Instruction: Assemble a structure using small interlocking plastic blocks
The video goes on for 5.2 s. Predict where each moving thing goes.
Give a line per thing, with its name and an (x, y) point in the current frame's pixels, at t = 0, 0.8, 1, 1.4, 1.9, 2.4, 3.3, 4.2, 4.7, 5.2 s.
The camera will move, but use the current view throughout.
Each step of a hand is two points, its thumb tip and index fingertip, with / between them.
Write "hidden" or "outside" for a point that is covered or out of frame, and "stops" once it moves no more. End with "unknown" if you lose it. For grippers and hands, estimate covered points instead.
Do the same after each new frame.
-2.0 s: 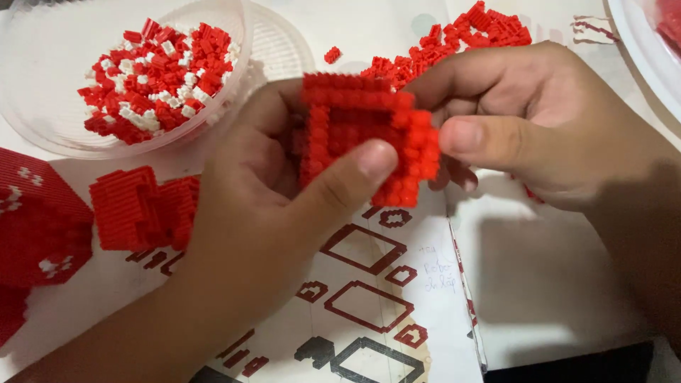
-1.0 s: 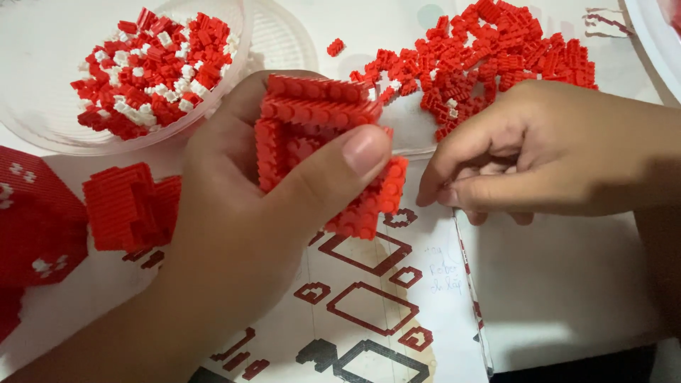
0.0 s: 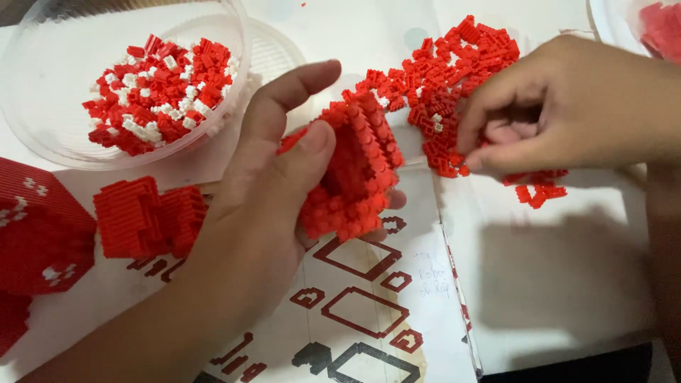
hollow red block assembly with a white stud: (349, 167) (355, 178) (355, 180) (356, 181) (362, 177) (376, 182) (369, 175) (354, 175) stops
small red block: hidden hidden hidden hidden hidden hidden (421, 197) (390, 198) (395, 200) (399, 202)
left hand: (325, 129)/(337, 74) (372, 189)/(369, 131) (374, 192)/(369, 134) (331, 170)/(364, 127) (333, 150)/(367, 129) (355, 158)/(383, 134) (399, 237)/(379, 126) (391, 220)/(359, 142) (372, 225)/(351, 137) (377, 221)/(352, 140)
right hand: (479, 163)/(472, 159) (525, 134)/(506, 127) (496, 126)/(493, 127) (504, 119)/(511, 131) (480, 101)/(445, 81) (458, 124)/(434, 120) (473, 214)/(423, 190) (425, 212)/(393, 201) unknown

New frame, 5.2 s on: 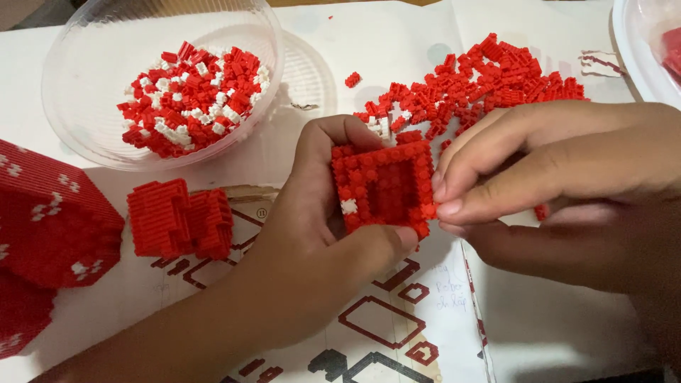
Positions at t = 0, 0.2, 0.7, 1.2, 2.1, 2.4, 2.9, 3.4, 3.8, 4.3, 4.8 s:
hollow red block assembly with a white stud: (383, 188) (382, 191) (383, 191) (384, 192) (386, 194) (348, 153) (318, 130) (320, 138) (369, 169) (378, 180) (380, 184)
small red block: (425, 216) (426, 217) (423, 219) (422, 218) (422, 224) (389, 184) (372, 157) (374, 168) (423, 188) hidden hidden
left hand: (406, 235)/(383, 153) (406, 235)/(382, 155) (406, 235)/(383, 157) (406, 235)/(384, 157) (414, 229)/(386, 159) (381, 195)/(341, 121) (355, 170)/(305, 90) (356, 181)/(306, 97) (404, 223)/(357, 132) (413, 233)/(368, 146) (415, 235)/(369, 157)

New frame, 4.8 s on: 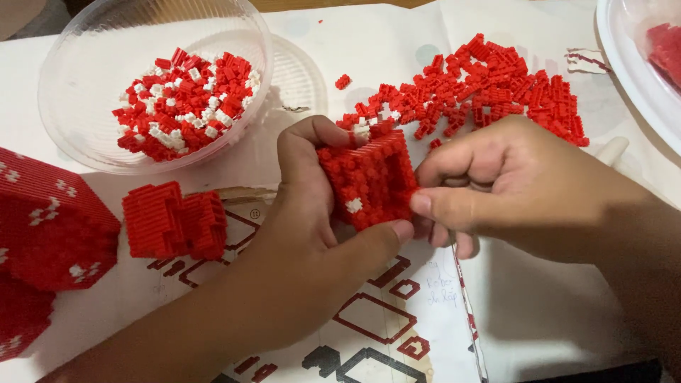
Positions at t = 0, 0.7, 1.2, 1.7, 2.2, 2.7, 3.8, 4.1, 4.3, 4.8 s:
hollow red block assembly with a white stud: (368, 179) (369, 177) (387, 208) (397, 194) (400, 209) (397, 210) (386, 181) (426, 185) (420, 198) (417, 187)
left hand: (401, 227)/(356, 153) (406, 228)/(363, 152) (321, 139)/(431, 181) (394, 228)/(421, 134) (400, 246)/(424, 154) (398, 253)/(425, 149) (436, 264)/(356, 134) (423, 245)/(390, 115) (410, 250)/(385, 150) (421, 232)/(402, 135)
right hand: (413, 206)/(425, 230) (419, 208)/(438, 232) (411, 258)/(413, 180) (462, 212)/(452, 168) (462, 218)/(444, 202) (455, 221)/(435, 210) (443, 192)/(447, 213) (486, 138)/(466, 169) (514, 162)/(459, 185) (446, 167)/(452, 189)

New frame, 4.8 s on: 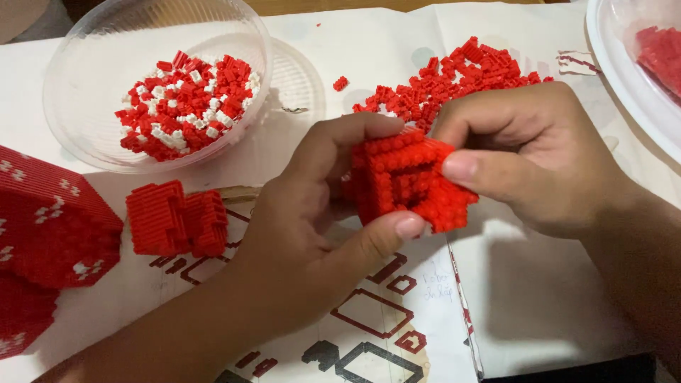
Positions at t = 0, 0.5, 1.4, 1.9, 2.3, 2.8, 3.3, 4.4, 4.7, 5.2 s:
hollow red block assembly with a white stud: (411, 183) (409, 185) (400, 189) (398, 187) (402, 177) (398, 171) (391, 172) (366, 188) (362, 181) (376, 176)
left hand: (415, 225)/(396, 134) (415, 227)/(396, 137) (415, 222)/(395, 141) (403, 212)/(394, 143) (385, 192)/(401, 138) (375, 181)/(391, 129) (355, 159)/(358, 128) (388, 181)/(374, 151) (396, 188)/(375, 155) (399, 208)/(362, 129)
right hand: (438, 164)/(445, 186) (439, 164)/(446, 187) (415, 186)/(431, 197) (430, 174)/(431, 189) (522, 102)/(442, 162) (499, 118)/(449, 151) (475, 89)/(471, 110) (504, 143)/(510, 136) (492, 144)/(500, 139) (496, 61)/(480, 53)

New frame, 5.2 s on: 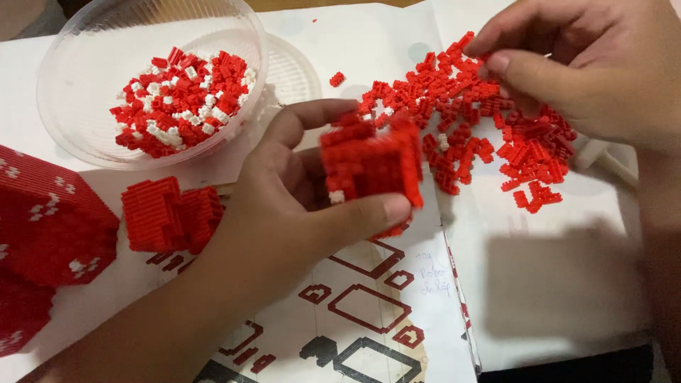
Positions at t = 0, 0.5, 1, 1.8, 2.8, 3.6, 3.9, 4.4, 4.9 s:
hollow red block assembly with a white stud: (372, 172) (348, 176) (370, 186) (372, 201) (373, 208) (366, 207) (383, 217) (376, 218) (358, 187)
small red block: (484, 59) (482, 36) (441, 190) (406, 238) (389, 242) hidden hidden hidden hidden
left hand: (396, 203)/(358, 125) (327, 168)/(361, 116) (337, 147)/(378, 150) (347, 154)/(389, 160) (359, 162)/(388, 202) (340, 148)/(394, 205) (351, 159)/(376, 213) (351, 165)/(376, 220) (318, 129)/(383, 166)
right hand: (492, 57)/(476, 48) (491, 27)/(482, 22) (442, 197)/(437, 172) (451, 191)/(442, 181) (402, 226)/(402, 249) (404, 268)/(376, 213) (400, 277)/(372, 198) (403, 266)/(364, 208) (436, 269)/(424, 73)

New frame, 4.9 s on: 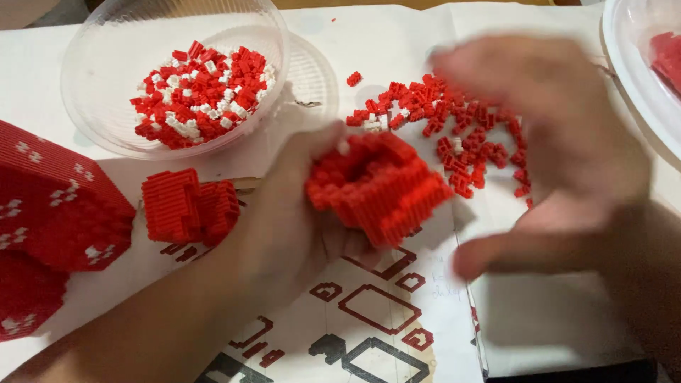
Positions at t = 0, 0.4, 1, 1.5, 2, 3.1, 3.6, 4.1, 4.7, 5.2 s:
hollow red block assembly with a white stud: (377, 186) (361, 166) (380, 164) (384, 172) (388, 178) (378, 162) (379, 183) (381, 188) stops
left hand: (341, 127)/(403, 167) (314, 114)/(371, 126) (347, 123)/(377, 114) (355, 138)/(380, 111) (364, 148)/(387, 116) (335, 104)/(393, 112) (360, 128)/(395, 151) (364, 140)/(399, 157) (365, 147)/(399, 149) (364, 144)/(401, 148)
right hand: (456, 271)/(454, 76) (499, 89)/(482, 40) (428, 200)/(411, 154) (479, 107)/(477, 73) (469, 95)/(467, 84) (504, 162)/(489, 159) (526, 146)/(510, 144) (522, 151)/(507, 141) (477, 133)/(455, 124) (455, 164)/(454, 126)

